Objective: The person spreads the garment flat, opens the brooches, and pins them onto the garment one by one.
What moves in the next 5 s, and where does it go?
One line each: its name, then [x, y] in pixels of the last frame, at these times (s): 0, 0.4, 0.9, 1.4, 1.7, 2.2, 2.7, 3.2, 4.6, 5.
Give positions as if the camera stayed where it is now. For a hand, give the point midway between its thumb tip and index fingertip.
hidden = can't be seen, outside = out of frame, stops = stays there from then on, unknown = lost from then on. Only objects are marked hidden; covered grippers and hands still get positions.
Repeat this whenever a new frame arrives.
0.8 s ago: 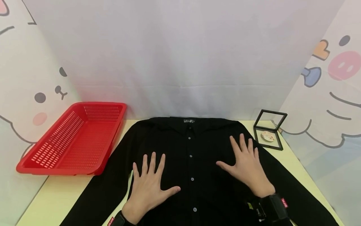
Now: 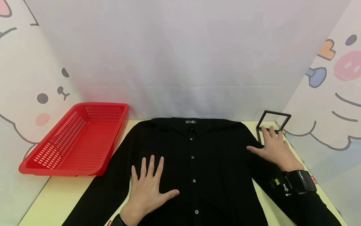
round pin-back brooch: hidden hidden hidden hidden hidden hidden [267, 132] [254, 132] [199, 148] [193, 155]
right hand: [257, 136] [261, 131] [267, 133] unknown

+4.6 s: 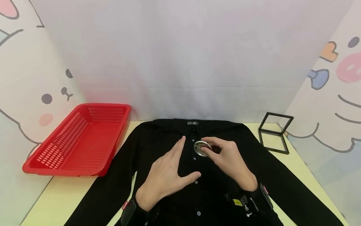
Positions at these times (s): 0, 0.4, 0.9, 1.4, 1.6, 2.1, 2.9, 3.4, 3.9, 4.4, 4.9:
round pin-back brooch: [202, 148] [196, 155] [193, 157] [191, 157] [191, 156] [189, 153] stops
right hand: [203, 145] [198, 152] [195, 154] [196, 152] [196, 151] [195, 152] [195, 151] [194, 154] [195, 154] [196, 152] [196, 151]

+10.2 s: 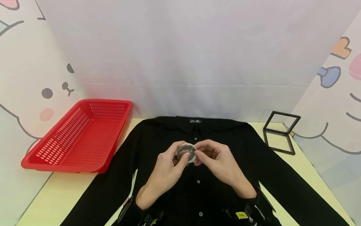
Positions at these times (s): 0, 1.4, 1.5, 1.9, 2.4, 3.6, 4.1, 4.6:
round pin-back brooch: [187, 153] [193, 149] [193, 149] [192, 154] [190, 158] [188, 153] [187, 154] [184, 154]
left hand: [192, 149] [186, 145] [184, 145] [188, 148] [191, 157] [189, 153] [187, 154] [184, 155]
right hand: [196, 151] [203, 146] [203, 146] [200, 148] [198, 151] [198, 153] [196, 154] [196, 154]

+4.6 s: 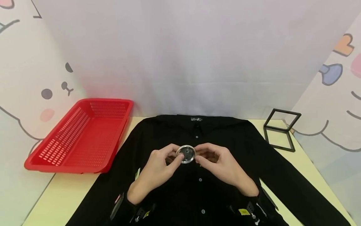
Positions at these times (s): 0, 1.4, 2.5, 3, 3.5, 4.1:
round pin-back brooch: [186, 154] [163, 159] [165, 155] [163, 152] [164, 148] [164, 148]
left hand: [186, 155] [164, 160] [167, 158] [164, 154] [165, 151] [165, 149]
right hand: [198, 154] [210, 155] unknown

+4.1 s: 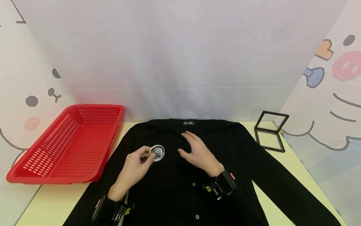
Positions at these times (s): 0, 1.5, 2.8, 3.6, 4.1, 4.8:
round pin-back brooch: [157, 153] [157, 153] [157, 155] [160, 153] [161, 154] [160, 146]
left hand: [158, 154] [158, 154] [159, 157] [164, 154] [164, 154] [164, 147]
right hand: [183, 141] [178, 142] [175, 149] stops

